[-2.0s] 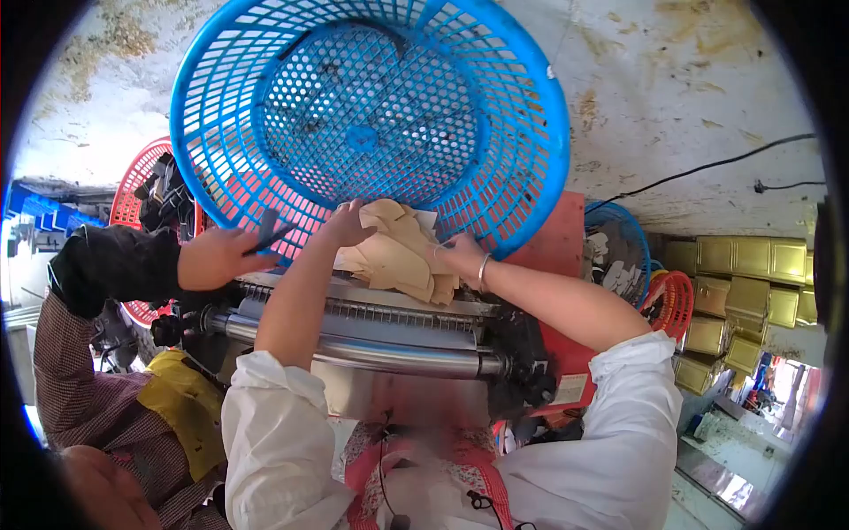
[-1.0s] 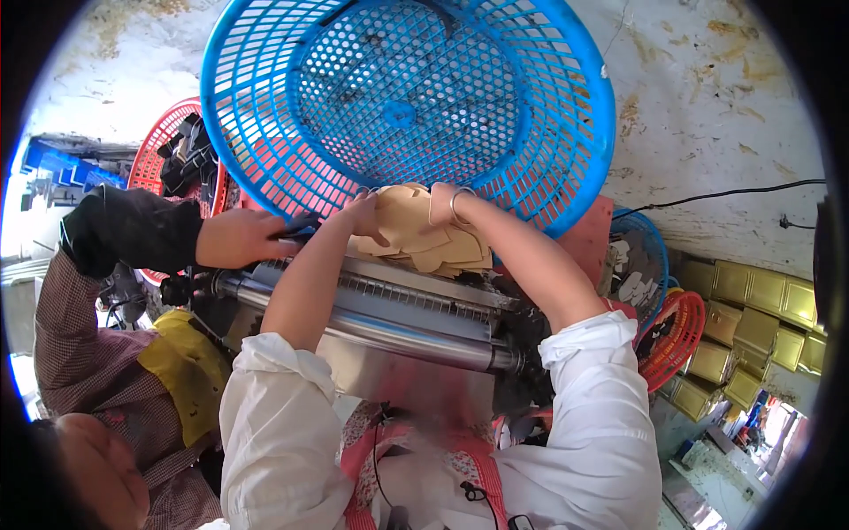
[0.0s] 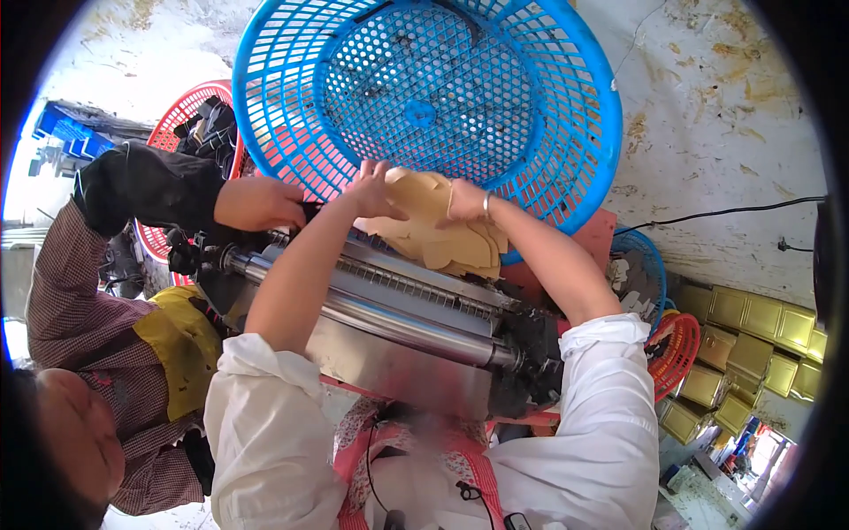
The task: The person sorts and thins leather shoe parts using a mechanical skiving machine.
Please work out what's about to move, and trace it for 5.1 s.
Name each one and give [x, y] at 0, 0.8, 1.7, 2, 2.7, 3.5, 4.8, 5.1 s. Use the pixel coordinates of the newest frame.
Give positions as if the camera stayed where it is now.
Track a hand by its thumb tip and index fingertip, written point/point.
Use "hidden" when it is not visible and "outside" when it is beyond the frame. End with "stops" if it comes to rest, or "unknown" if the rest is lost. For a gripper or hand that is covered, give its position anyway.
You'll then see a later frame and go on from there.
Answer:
stack of tan leather pieces: [431, 223] [382, 161] [314, 195] [332, 232] [383, 412] [364, 427] [372, 446] [391, 459]
white rubber band: [450, 201] [458, 181] hidden hidden [375, 377] [451, 439] hidden [457, 440]
left hand: [403, 224]/[383, 163] [403, 177]/[403, 157] [311, 210]/[311, 192] [341, 256]/[335, 224] [373, 441]/[378, 406] [351, 439]/[362, 406] [374, 440]/[377, 415] [388, 457]/[391, 428]
right hand: [441, 227]/[431, 202] [417, 203]/[409, 149] [392, 226]/[404, 205] [450, 150]/[460, 153] [336, 391]/[319, 336] [430, 434]/[403, 409] [386, 479]/[394, 471] [427, 443]/[451, 426]

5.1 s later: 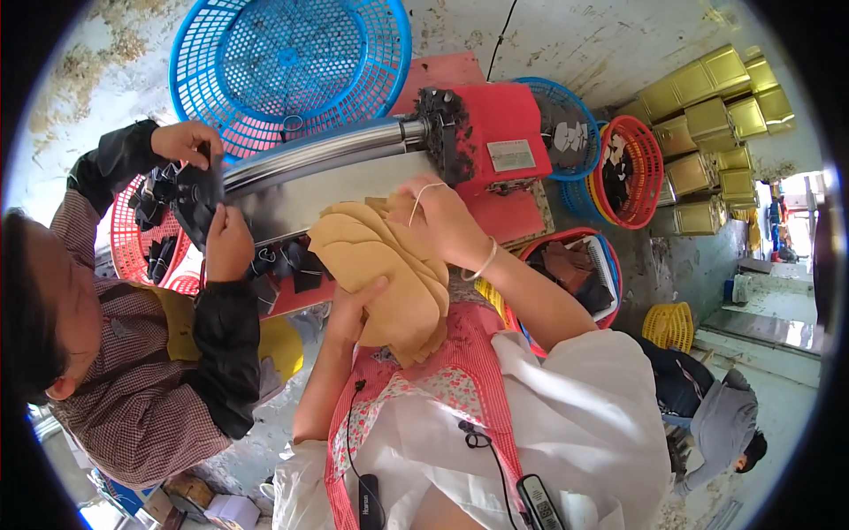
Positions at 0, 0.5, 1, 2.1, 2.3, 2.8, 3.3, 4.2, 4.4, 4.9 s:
stack of tan leather pieces: [385, 276] [403, 259] [409, 243] [398, 247] [392, 245] [412, 235] [457, 214] [433, 292] [433, 304] [432, 296]
white rubber band: [419, 201] [495, 193] [506, 224] [495, 231] [477, 231] [462, 206] [446, 222] [415, 254] [420, 259] [446, 243]
left hand: [382, 277]/[373, 255] [395, 258]/[386, 241] [405, 247]/[393, 230] [382, 259]/[382, 238] [405, 260]/[386, 237] [420, 236]/[409, 218] [422, 207]/[446, 208] [414, 317]/[408, 286] [382, 275]/[398, 263] [405, 265]/[422, 256]
right hand: [394, 217]/[406, 194] [477, 187]/[478, 190] [482, 224]/[489, 216] [478, 230]/[489, 239] [459, 238]/[481, 232] [439, 236]/[431, 182] [459, 194]/[435, 178] [435, 300]/[378, 286] [445, 301]/[393, 292] [449, 286]/[393, 259]

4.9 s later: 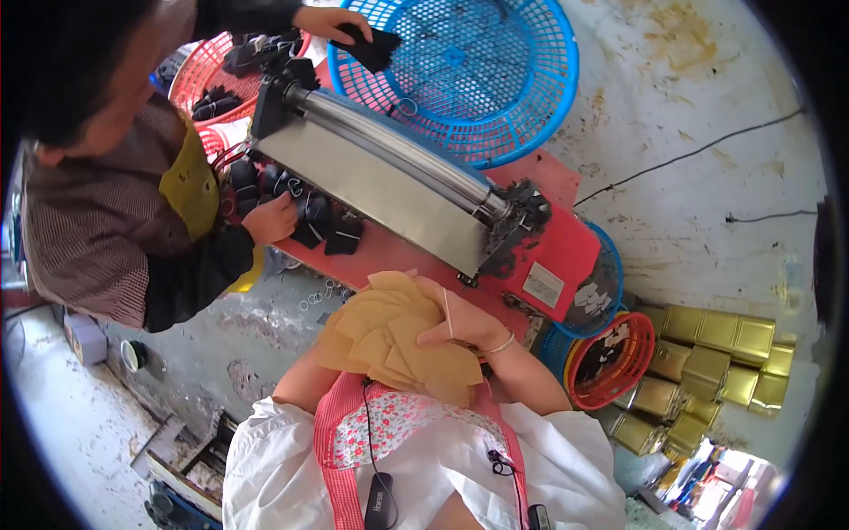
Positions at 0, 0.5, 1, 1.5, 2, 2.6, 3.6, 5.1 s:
stack of tan leather pieces: [395, 338] [405, 332] [443, 303] [647, 223] [578, 252] [565, 267] stops
white rubber band: [447, 313] [422, 288] [440, 336] hidden hidden hidden hidden hidden
left hand: [400, 301]/[419, 305] [401, 247]/[398, 253] [409, 344]/[402, 338] [445, 304]/[445, 299] [413, 317]/[412, 316] [435, 319]/[439, 316] [431, 406]/[428, 400] [381, 342]/[379, 339]
right hand: [422, 348]/[395, 288] [424, 335]/[404, 292] [467, 304]/[475, 260] [643, 254]/[664, 252] [547, 269]/[552, 269] [401, 344]/[406, 326] [474, 423]/[485, 431] [485, 380]/[486, 387]

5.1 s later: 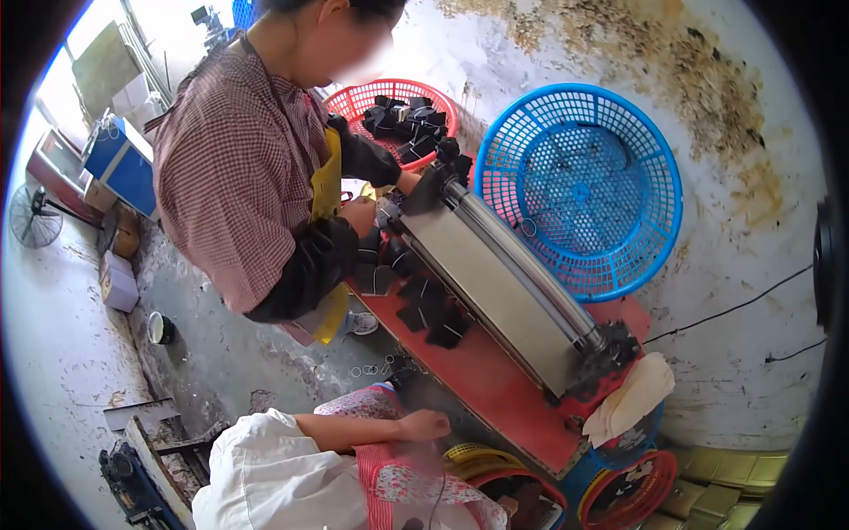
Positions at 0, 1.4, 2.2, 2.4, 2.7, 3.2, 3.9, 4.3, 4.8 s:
bundle of black leather pieces: outside outside outside outside outside outside outside outside [582, 445]
left hand: [449, 432]/[445, 429] [442, 410]/[440, 415] [438, 478]/[432, 478] [442, 483]/[435, 483] [450, 483]/[443, 483] [466, 491]/[461, 489] [484, 500]/[480, 498] [489, 502]/[485, 497] [542, 468]/[559, 448]
right hand: [511, 490]/[509, 496] [464, 501]/[455, 510] [479, 526]/outside [465, 522]/outside outside [504, 501]/[486, 510] [468, 529]/outside outside [547, 466]/[565, 470]

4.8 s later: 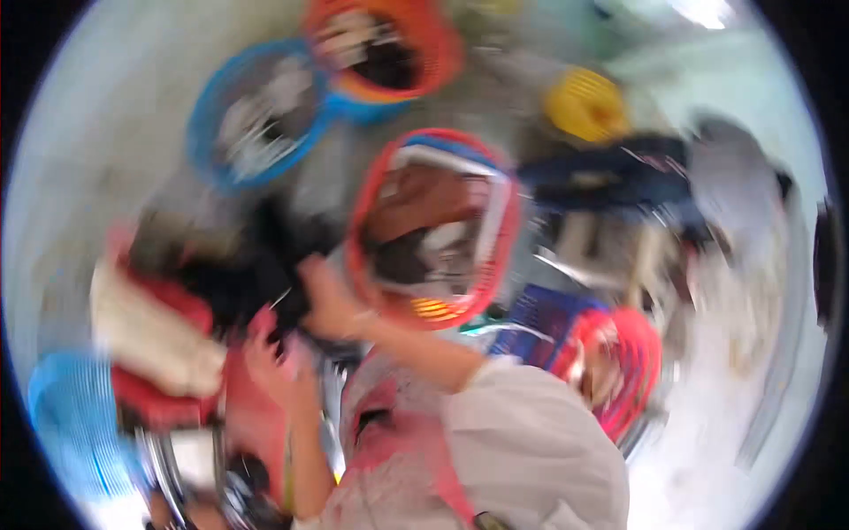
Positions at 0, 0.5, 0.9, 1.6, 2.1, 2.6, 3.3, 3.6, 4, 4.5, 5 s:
bundle of black leather pieces: [259, 276] [264, 258] [296, 280] [261, 265] stops
stack of brown leather pieces: [422, 199] [422, 199] [422, 199] [422, 199] [422, 199] [423, 198] [435, 199] [441, 202] [439, 202] [440, 197] [440, 206]
left hand: [303, 351]/[270, 334] [284, 315]/[262, 292] [328, 303]/[310, 280] [370, 408]/[367, 393] [414, 287]/[413, 275] [407, 224]/[392, 185] [423, 236]/[419, 207] [422, 228]/[422, 208] [420, 228]/[418, 209] [415, 221]/[417, 204] [439, 203]/[442, 184]
right hand: [307, 311]/[306, 272] [302, 307]/[304, 275] [348, 290]/[350, 277] [429, 366]/[431, 371] [425, 242]/[435, 249] [435, 252]/[437, 258] [417, 238]/[425, 228] [424, 247]/[430, 254] [434, 249]/[440, 255] [413, 227]/[422, 229] [436, 220]/[434, 223]

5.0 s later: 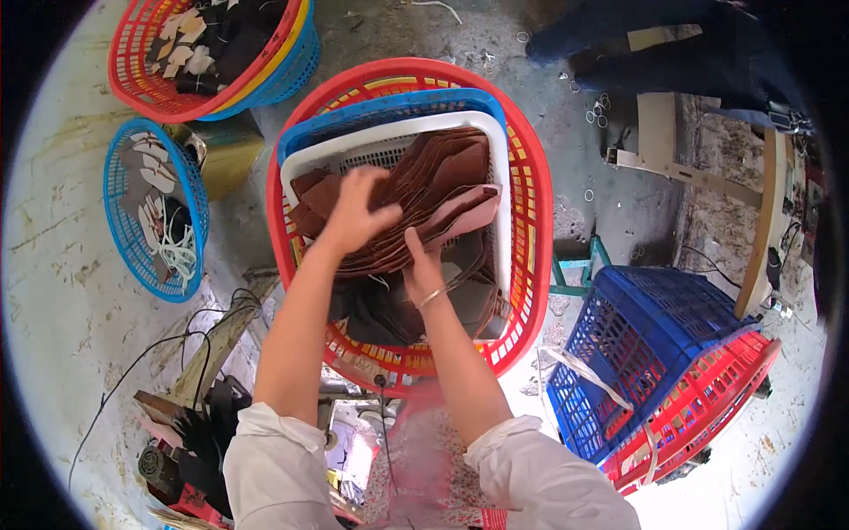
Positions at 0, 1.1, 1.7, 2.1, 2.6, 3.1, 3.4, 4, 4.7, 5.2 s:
stack of brown leather pieces: [405, 205] [423, 307] outside [629, 498] [680, 424] [678, 409] [683, 422] [682, 419] [684, 421] [694, 412]
left hand: [394, 213]/[384, 173] [449, 414]/[397, 330] outside/[510, 520] [580, 515]/[592, 507] [665, 434]/[666, 428] [659, 420]/[653, 413] [680, 432]/[689, 421] [675, 434]/[681, 416] [676, 432]/[686, 422] [681, 432]/[682, 427]
right hand: [408, 234]/[418, 219] [446, 388]/[487, 322] outside [627, 525]/[635, 502] [686, 440]/[687, 427] [677, 430]/[679, 423] [665, 439]/[677, 426] [665, 439]/[663, 437] [657, 438]/[658, 438] [668, 440]/[677, 427]

